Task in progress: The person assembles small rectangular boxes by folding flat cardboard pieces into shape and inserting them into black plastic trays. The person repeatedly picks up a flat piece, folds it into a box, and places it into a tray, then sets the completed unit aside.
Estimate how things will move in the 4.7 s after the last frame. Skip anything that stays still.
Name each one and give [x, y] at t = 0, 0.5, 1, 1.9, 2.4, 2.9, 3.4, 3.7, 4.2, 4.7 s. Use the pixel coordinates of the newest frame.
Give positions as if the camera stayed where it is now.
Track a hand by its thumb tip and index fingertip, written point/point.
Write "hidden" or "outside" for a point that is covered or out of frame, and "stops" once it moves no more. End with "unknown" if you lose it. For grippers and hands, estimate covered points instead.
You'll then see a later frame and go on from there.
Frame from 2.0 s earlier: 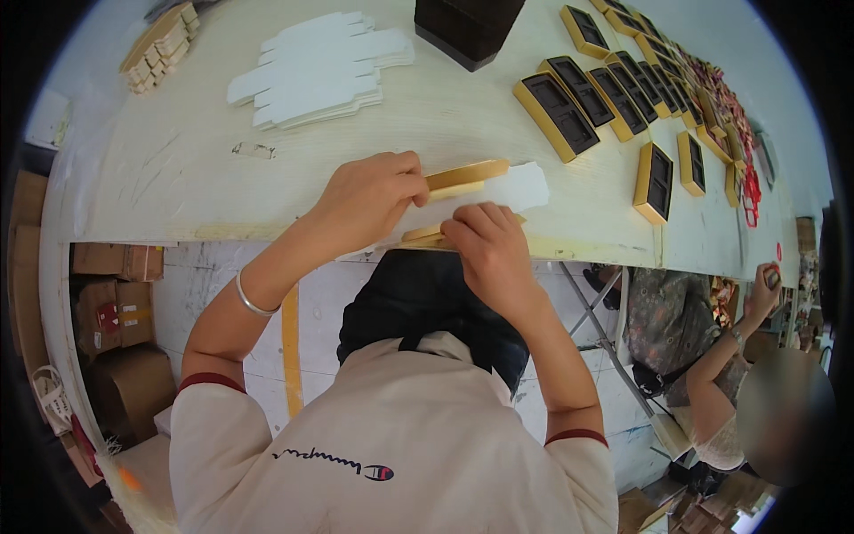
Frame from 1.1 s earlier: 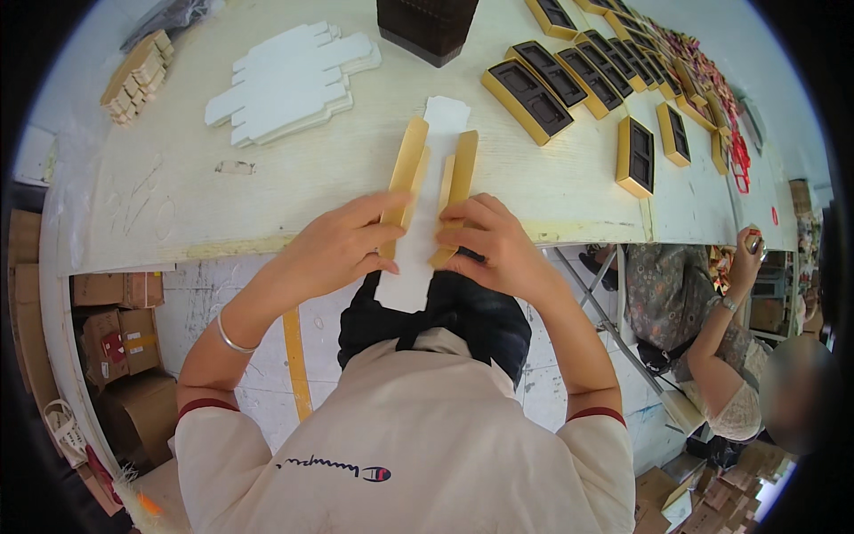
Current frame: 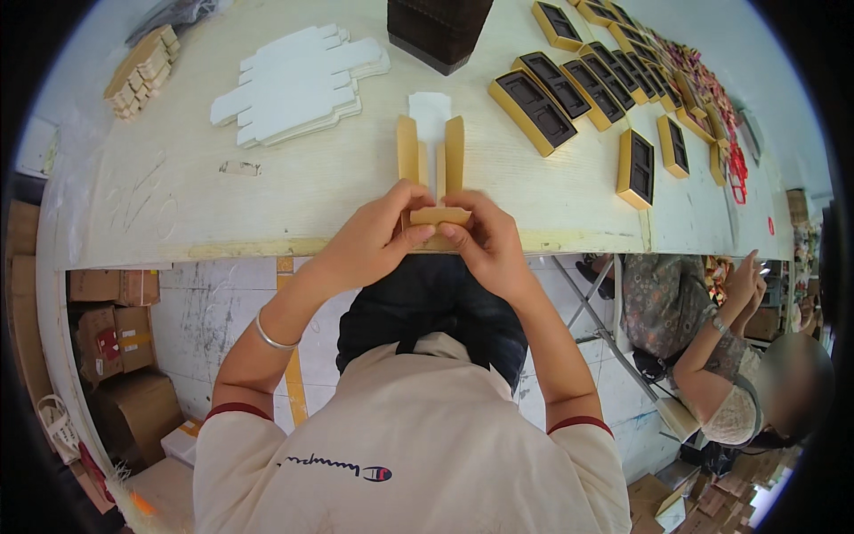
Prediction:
gold and white cardboard box: [431, 174] [433, 166] [431, 165] [414, 212] [402, 189] [403, 194] [402, 186] [408, 186] [415, 183] [405, 182]
left hand: [427, 231]/[425, 203] [426, 218]/[432, 181] [432, 229]/[431, 221] [367, 217]/[385, 203] [410, 254]/[408, 241] [409, 251]/[409, 240] [403, 233]/[398, 214] [403, 247]/[399, 239] [392, 234]/[383, 216] [382, 222]/[377, 165]
right hand: [440, 228]/[447, 208] [446, 217]/[449, 179] [444, 236]/[443, 223] [464, 250]/[440, 224] [424, 245]/[428, 236] [444, 265]/[425, 241] [424, 243]/[419, 224] [421, 247]/[419, 236] outside outside

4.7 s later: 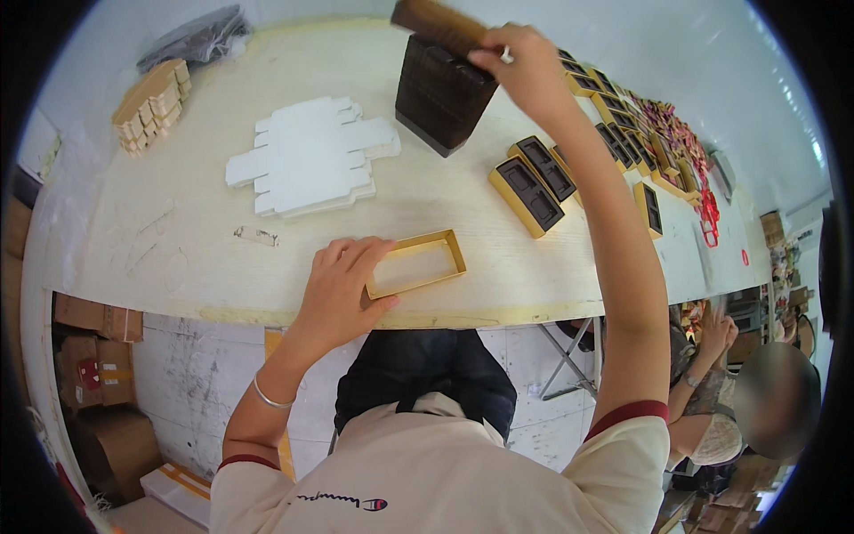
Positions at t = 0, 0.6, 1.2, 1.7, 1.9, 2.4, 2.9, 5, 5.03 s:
gold and white cardboard box: [415, 263] [413, 288] [437, 300] [425, 282] [427, 280] [483, 309] [595, 204] stops
black plastic tray: [440, 24] [473, 287] [440, 294] [429, 276] [430, 277] [490, 302] [602, 200] stops
gold and white cardboard box: [311, 152] [311, 152] [311, 152] [311, 152] [311, 152] [311, 152] [313, 148] [418, 301] [419, 302]
left hand: [393, 299]/[391, 247] [406, 314]/[419, 248] [410, 312]/[435, 251] [432, 326]/[447, 255] [427, 328]/[444, 256] [382, 288]/[391, 232] [315, 204]/[304, 176] [397, 274]/[421, 238] [401, 272]/[426, 239]
right hand: [481, 56]/[487, 56] [477, 262]/[498, 269] [468, 328]/[457, 293] [467, 314]/[445, 290] [451, 329]/[444, 280] [490, 353]/[503, 314] [598, 237]/[612, 220] [478, 333]/[467, 305] [478, 335]/[468, 312]

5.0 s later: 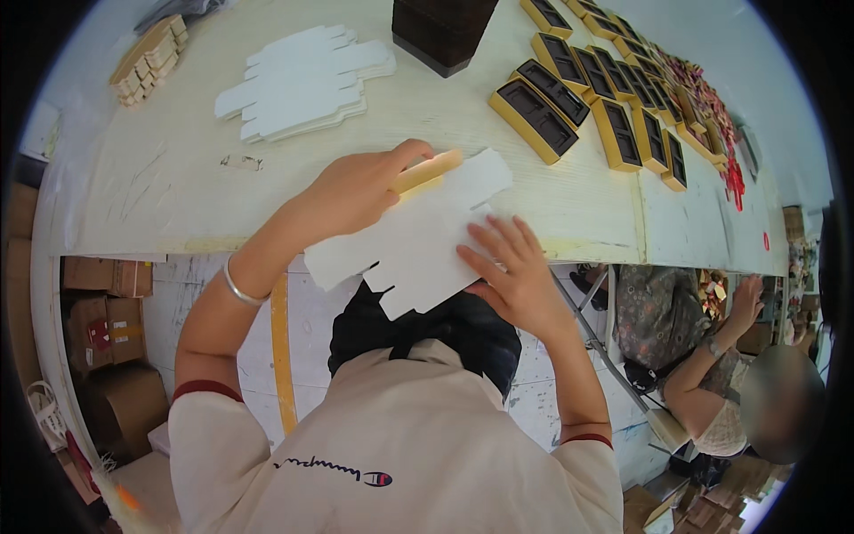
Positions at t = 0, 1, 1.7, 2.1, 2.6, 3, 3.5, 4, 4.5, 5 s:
gold and white cardboard box: [414, 227] [433, 212] [444, 211] [439, 195] [443, 194] [439, 181] [458, 193] [427, 205] [429, 191] [428, 189]
left hand: [395, 194]/[423, 158] [404, 245]/[395, 229] [405, 269]/[417, 238] [444, 253]/[437, 235] [445, 253]/[432, 237] [443, 225]/[441, 201] [410, 239]/[408, 231] [403, 269]/[412, 234] [421, 253]/[426, 233] [422, 242]/[421, 237]
right hand: [478, 269]/[465, 239] [476, 224]/[475, 213] [445, 268]/[463, 242] [448, 253]/[452, 244] [462, 265]/[452, 235] [452, 238]/[452, 211] [480, 231]/[480, 210] [489, 241]/[468, 204] [439, 243]/[454, 236] [467, 262]/[442, 225]

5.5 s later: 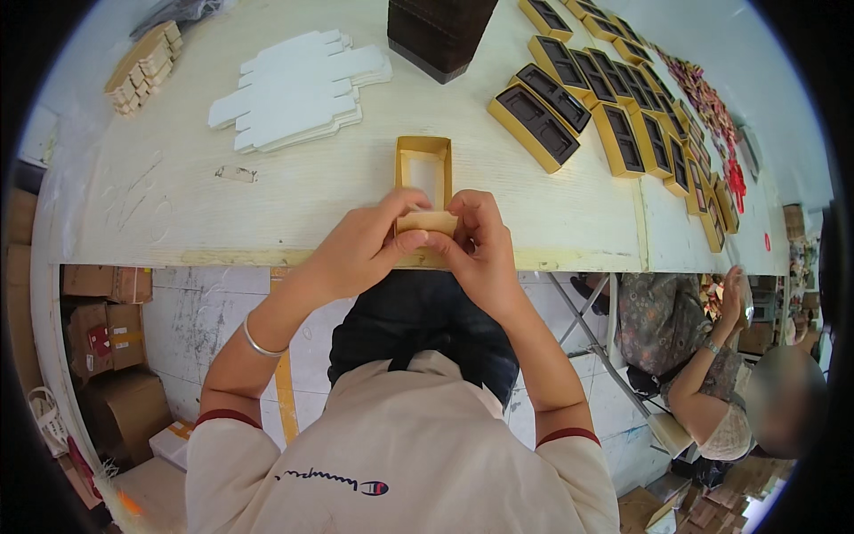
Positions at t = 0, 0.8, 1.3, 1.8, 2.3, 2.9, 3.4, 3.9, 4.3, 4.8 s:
gold and white cardboard box: [424, 190] [421, 181] [436, 191] [441, 215] [423, 195] [424, 193] [451, 218] [463, 237] [445, 234] [446, 228]
black plastic tray: hidden hidden hidden outside outside outside [508, 213] [472, 230] [452, 227] [451, 220]
left hand: [422, 233]/[424, 210] [413, 235]/[407, 227] [408, 249]/[397, 241] [417, 259]/[406, 229] [390, 231]/[370, 161] [388, 228]/[370, 167] [427, 251]/[431, 173] [417, 244]/[442, 172] [436, 267]/[457, 168] [435, 258]/[462, 182]
right hand: [428, 235]/[450, 210] [423, 240]/[438, 234] [431, 259]/[422, 244] [480, 216]/[460, 153] [491, 11]/outside outside [553, 144]/[536, 177] [518, 266]/[506, 224] [497, 273]/[475, 233] [467, 281]/[469, 240]

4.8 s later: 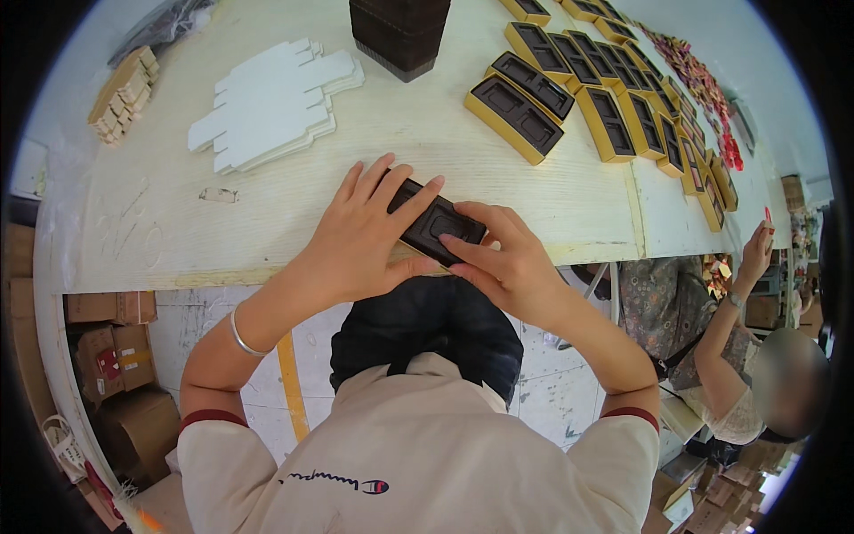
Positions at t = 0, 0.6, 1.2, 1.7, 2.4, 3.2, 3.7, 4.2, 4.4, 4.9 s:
gold and white cardboard box: [430, 230] [493, 238] [633, 69] [653, 86] stops
black plastic tray: [432, 222] [505, 230] [644, 65] hidden hidden hidden hidden hidden hidden hidden
gold and white cardboard box: [274, 103] [274, 103] [274, 103] [274, 103] [269, 104] [355, 233] [413, 182] [400, 203] [405, 211] [418, 204]
left hand: [419, 263]/[438, 183] [402, 317]/[397, 205] unknown
right hand: [452, 284]/[450, 242] [507, 285]/[521, 241] [649, 95]/[663, 79] [382, 184]/[359, 144] [305, 142]/[305, 123] [438, 283]/[439, 281] [453, 268]/[449, 249] [441, 272]/[435, 245] [439, 277]/[437, 257] [424, 251]/[434, 255]

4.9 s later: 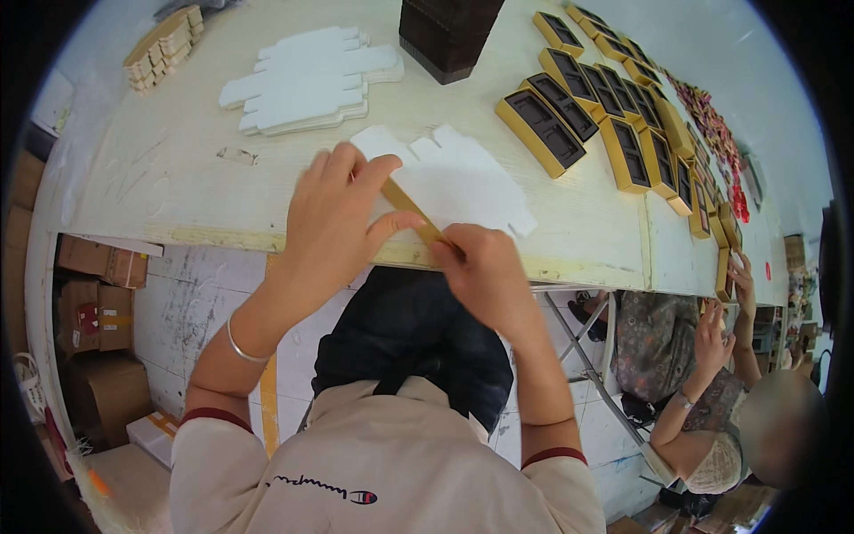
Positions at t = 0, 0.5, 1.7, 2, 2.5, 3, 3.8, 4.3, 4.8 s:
gold and white cardboard box: [438, 198] [415, 242] [430, 227] [448, 207] [439, 229] [441, 224] [448, 196] [447, 184] [459, 208]
left hand: [406, 209]/[392, 174] [387, 200]/[418, 161] [402, 258]/[394, 241] [434, 255]/[423, 229] [406, 285]/[421, 257] [432, 275]/[421, 264] [426, 243]/[416, 209] [432, 218]/[426, 189] [395, 253]/[397, 246]
right hand: [436, 247]/[445, 254] [474, 307]/[466, 278] [474, 244]/[475, 235] [453, 276]/[445, 238] [447, 282]/[456, 269] [466, 292]/[454, 263] [448, 260]/[457, 220] [448, 256]/[448, 220] [453, 251]/[452, 234]

